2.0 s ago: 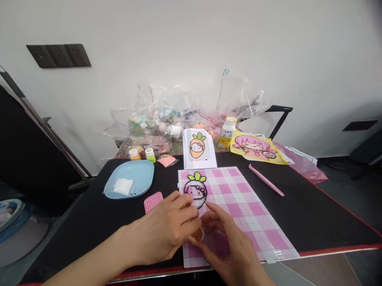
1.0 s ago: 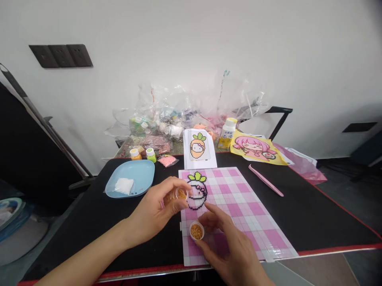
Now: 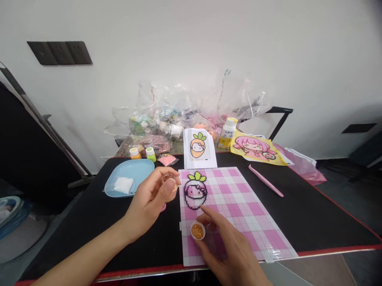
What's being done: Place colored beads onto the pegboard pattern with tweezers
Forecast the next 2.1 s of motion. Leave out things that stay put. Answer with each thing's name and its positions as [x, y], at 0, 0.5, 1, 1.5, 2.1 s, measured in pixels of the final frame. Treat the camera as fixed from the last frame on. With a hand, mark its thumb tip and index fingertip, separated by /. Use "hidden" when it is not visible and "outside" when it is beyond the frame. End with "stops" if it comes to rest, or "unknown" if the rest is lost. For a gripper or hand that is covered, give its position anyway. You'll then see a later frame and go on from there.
small clear jar of orange beads: [169, 187] [182, 202] [172, 199] [182, 201] [120, 211]
white jar lid: [198, 231] [198, 231] [198, 231] [198, 230] [204, 215]
left hand: [177, 178]/[179, 179] [196, 216]/[194, 200] [181, 185]/[185, 187] [197, 216]/[198, 201] [131, 205]/[128, 198]
right hand: [203, 235]/[200, 208] [204, 238]/[200, 209] [202, 237]/[200, 209] [206, 232]/[201, 216] [206, 224]/[195, 198]

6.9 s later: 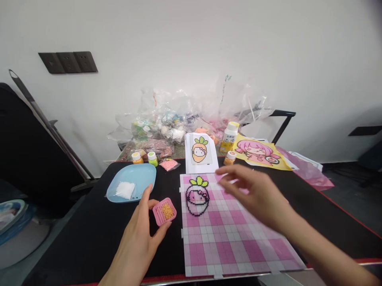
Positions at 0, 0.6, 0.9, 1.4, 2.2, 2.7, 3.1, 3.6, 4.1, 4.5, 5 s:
pink grooved bead tray: [164, 211] [195, 260] [194, 235] [167, 180] [175, 185] [177, 190] [184, 197] [178, 190] [182, 193] [175, 189] [180, 193]
left hand: [163, 216]/[150, 186] [164, 222]/[188, 218] [182, 199]/[211, 220] [165, 168]/[180, 172] [171, 169]/[187, 176] [172, 171]/[188, 179] [178, 174]/[193, 185] [174, 172]/[190, 182] [176, 175]/[193, 185] [175, 173]/[193, 183] [179, 176]/[197, 187]
right hand: [220, 181]/[215, 175] outside/[202, 212] [201, 269]/[198, 196] [243, 167]/[252, 172] stops

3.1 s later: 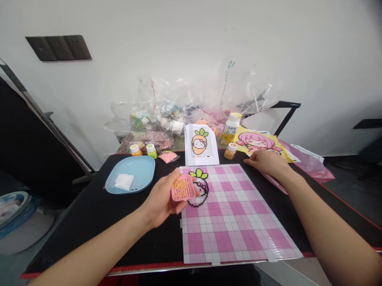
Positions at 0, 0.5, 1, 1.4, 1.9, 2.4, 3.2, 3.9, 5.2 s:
pink grooved bead tray: [183, 188] [176, 181] [180, 184] [173, 180] [178, 184] [183, 192] [179, 183] [182, 189] [174, 182]
left hand: [176, 165]/[192, 176] [172, 163]/[189, 173] [174, 166]/[192, 176] [173, 164]/[191, 174] [177, 167]/[195, 178] [178, 170]/[197, 181] [174, 165]/[191, 175] [178, 170]/[197, 182] [175, 168]/[195, 179]

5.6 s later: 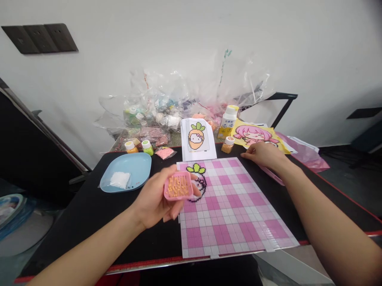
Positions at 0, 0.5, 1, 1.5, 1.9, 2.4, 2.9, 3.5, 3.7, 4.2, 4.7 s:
pink grooved bead tray: [178, 186] [178, 187] [182, 189] [178, 183] [177, 185] [174, 176] [176, 179] [183, 181] [182, 186] [181, 189] [190, 189]
pink tweezers: [270, 173] [270, 173] [270, 173] [270, 173] [268, 171] [267, 170] [275, 161] [247, 149] [222, 157] [185, 188] hidden
left hand: [172, 164]/[192, 178] [171, 163]/[191, 175] [174, 167]/[194, 176] [172, 165]/[191, 174] [172, 164]/[190, 173] [171, 162]/[190, 170] [169, 159]/[189, 165] [177, 165]/[196, 171] [176, 166]/[193, 175] [177, 169]/[197, 180] [183, 169]/[202, 181]
right hand: [242, 154]/[248, 159] [242, 154]/[248, 159] [242, 155]/[248, 158] [243, 155]/[248, 159] [247, 161]/[264, 163] [251, 160]/[268, 162] [255, 149]/[260, 159] [235, 145]/[239, 155] [214, 158]/[213, 164] [196, 184]/[184, 185] [203, 193]/[189, 194]

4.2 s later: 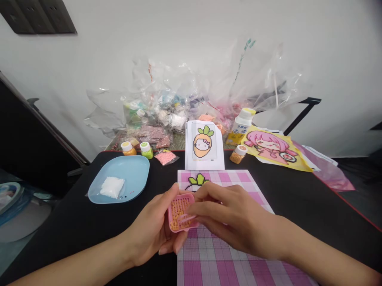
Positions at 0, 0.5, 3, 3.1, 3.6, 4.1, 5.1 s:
pink grooved bead tray: [182, 212] [193, 211] [188, 194] [191, 205] [182, 196] [177, 196] [186, 210]
pink tweezers: [187, 217] hidden hidden [249, 218] [232, 202] [219, 189] [210, 191]
left hand: [179, 184]/[203, 203] [186, 183]/[208, 202] [190, 171]/[207, 186] [189, 174]/[206, 188] [176, 170]/[195, 178] [171, 174]/[192, 180] [178, 184]/[208, 209]
right hand: [203, 213]/[188, 212] [213, 233]/[193, 228] [233, 202]/[215, 199] [232, 204]/[215, 194] [221, 196]/[216, 185] [216, 191]/[214, 189] [210, 194]/[208, 193]

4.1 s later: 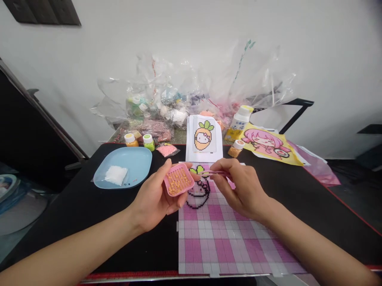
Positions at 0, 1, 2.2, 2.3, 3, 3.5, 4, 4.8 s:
pink grooved bead tray: [178, 180] [187, 192] [187, 193] [187, 194] [170, 170] [166, 187] [166, 192] [172, 196]
pink tweezers: [218, 173] [210, 176] [208, 179] [206, 180] [231, 162] [244, 175] [249, 180] [259, 181]
left hand: [173, 161]/[193, 167] [180, 169]/[207, 190] [181, 169]/[205, 191] [180, 169]/[204, 192] [176, 159]/[181, 165] [182, 200]/[176, 176] [183, 203]/[178, 181] [192, 204]/[183, 183]
right hand: [216, 174]/[214, 173] [210, 177]/[208, 177] [209, 179]/[209, 179] [207, 180]/[208, 180] [225, 161]/[226, 166] [233, 171]/[236, 182] [247, 176]/[251, 190] [254, 177]/[260, 194]

